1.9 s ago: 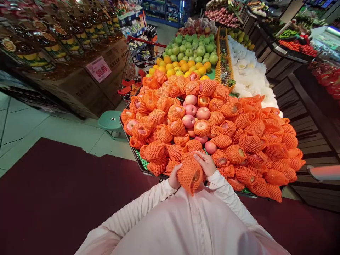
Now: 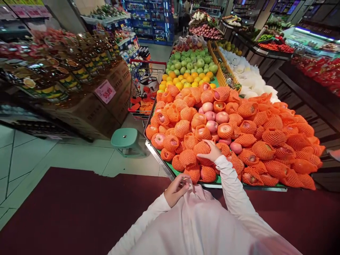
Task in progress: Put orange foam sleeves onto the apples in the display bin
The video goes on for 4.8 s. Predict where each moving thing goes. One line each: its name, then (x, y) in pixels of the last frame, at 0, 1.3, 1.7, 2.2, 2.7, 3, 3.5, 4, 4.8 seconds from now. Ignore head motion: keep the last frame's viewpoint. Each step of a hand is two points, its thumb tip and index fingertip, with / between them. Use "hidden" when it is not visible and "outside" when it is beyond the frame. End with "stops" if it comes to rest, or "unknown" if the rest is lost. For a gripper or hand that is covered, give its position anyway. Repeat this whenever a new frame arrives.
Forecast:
apple in orange foam sleeve: (203, 151) (233, 164) (233, 162) (227, 160) (235, 162) (237, 161) (244, 164) stops
red-yellow apple: hidden hidden hidden (240, 165) (272, 166) (283, 163) (262, 162) (248, 150) (245, 151)
left hand: (189, 185)/(190, 178) (232, 185)/(231, 180) (240, 168)/(226, 157) (231, 164)/(221, 156) (238, 169)/(228, 156) (244, 169)/(228, 156) (243, 169)/(238, 166) (239, 175)/(236, 172) (235, 173)/(232, 172)
right hand: (197, 154)/(202, 141) (250, 178)/(244, 170) (240, 173)/(235, 159) (239, 170)/(233, 160) (260, 171)/(271, 160) (267, 167)/(282, 157) (251, 168)/(258, 154) (239, 157)/(245, 144) (264, 131)/(270, 123)

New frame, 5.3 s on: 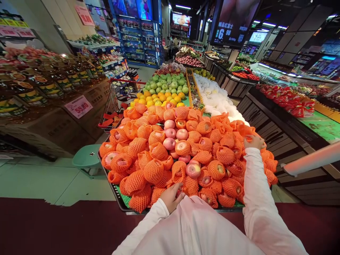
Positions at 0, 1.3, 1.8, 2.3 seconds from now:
orange foam sleeve: (248, 132) (204, 194) (206, 193) (192, 197)
left hand: (184, 193)/(184, 187) (188, 191)/(193, 194) (196, 203)/(196, 191) (180, 194)/(185, 191)
right hand: (243, 138)/(244, 139) (214, 188)/(210, 185) (219, 182)/(216, 177) (199, 186)/(199, 180)

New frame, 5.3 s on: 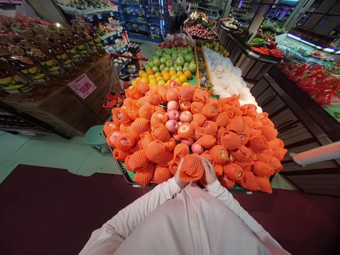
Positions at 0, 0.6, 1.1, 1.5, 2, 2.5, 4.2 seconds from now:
red-yellow apple: (191, 168) (189, 176) (172, 182) (165, 182) (160, 169) (175, 172) (205, 174)
orange foam sleeve: (191, 168) (190, 175) (175, 180) (168, 180) (162, 168) (177, 172) (202, 173)
left hand: (184, 156)/(196, 158) (179, 173)/(186, 168) (163, 173)/(174, 165) (154, 176)/(168, 164) (147, 172)/(161, 161) (167, 174)/(175, 164) unknown
right hand: (202, 158)/(196, 157) (191, 158)/(190, 161) (180, 164)/(184, 163) (166, 164)/(172, 157) (171, 165)/(171, 163) unknown

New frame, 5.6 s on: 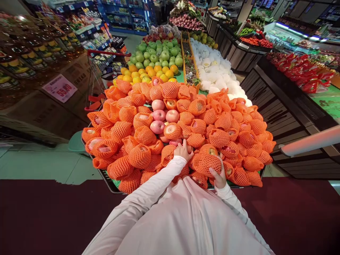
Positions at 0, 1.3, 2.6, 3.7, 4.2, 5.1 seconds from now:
red-yellow apple: (209, 164) (184, 151) stops
orange foam sleeve: (207, 164) (183, 152) stops
pink-red apple: (188, 148) (156, 151) (191, 153) (196, 154) stops
orange foam sleeve: hidden hidden hidden (222, 104) (199, 122) (177, 177)
left hand: (192, 151)/(184, 140) (149, 152)/(149, 152) (182, 172)/(179, 154) (183, 175)/(185, 162) (182, 174)/(181, 160) (174, 189)/(173, 189)
right hand: (209, 167)/(214, 156) (179, 153)/(182, 142) (185, 161)/(192, 146) (218, 113)/(221, 109) (219, 125)/(211, 126) (193, 183)/(188, 170)

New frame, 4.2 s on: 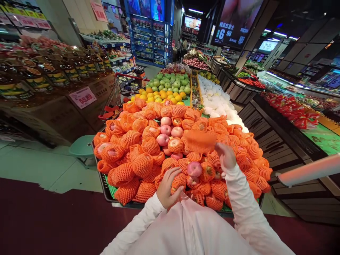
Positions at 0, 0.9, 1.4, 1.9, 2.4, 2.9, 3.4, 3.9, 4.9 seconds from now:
pink-red apple: (194, 169) (194, 169) (194, 169) (194, 169) (194, 169) (194, 169) (192, 170) (191, 180) (170, 192)
orange foam sleeve: (200, 140) (177, 188) (165, 212) (166, 195) (182, 191) (194, 176) (192, 171) (191, 180) (170, 194)
left hand: (181, 187)/(181, 172) (172, 199)/(171, 200) (165, 215)/(166, 217) (157, 195)/(153, 196) (179, 186)/(176, 188) (188, 169)/(186, 174) (185, 170)/(187, 168) (184, 167)/(191, 170) (161, 180)/(173, 178)
right hand: (218, 144)/(211, 144) (190, 195)/(187, 182) (161, 200)/(156, 199) (173, 176)/(174, 180) (193, 183)/(190, 180) (203, 169)/(201, 168) (199, 160)/(198, 161) (200, 165)/(199, 172) (177, 177)/(178, 176)

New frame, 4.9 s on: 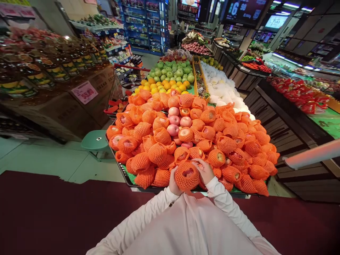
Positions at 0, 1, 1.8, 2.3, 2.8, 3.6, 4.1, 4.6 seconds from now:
pink-red apple: (187, 176) (173, 160) (182, 168) (194, 169) (204, 175) (205, 149) (206, 148) (208, 152)
orange foam sleeve: (187, 177) (170, 159) (181, 167) (193, 169) (204, 175) (205, 150) (207, 148) (208, 152)
left hand: (178, 165)/(188, 164) (164, 161)/(173, 162) (181, 168)/(183, 166) (183, 164)/(189, 164) (198, 172)/(195, 179) (184, 181)/(184, 177) (186, 182)/(188, 180) (174, 138)/(175, 128)
right hand: (193, 162)/(192, 162) (169, 176)/(166, 174) (188, 176)/(184, 161) (197, 183)/(207, 166) (201, 188)/(208, 164) (199, 156)/(203, 142) (197, 159)/(199, 147) (208, 174)/(207, 168)

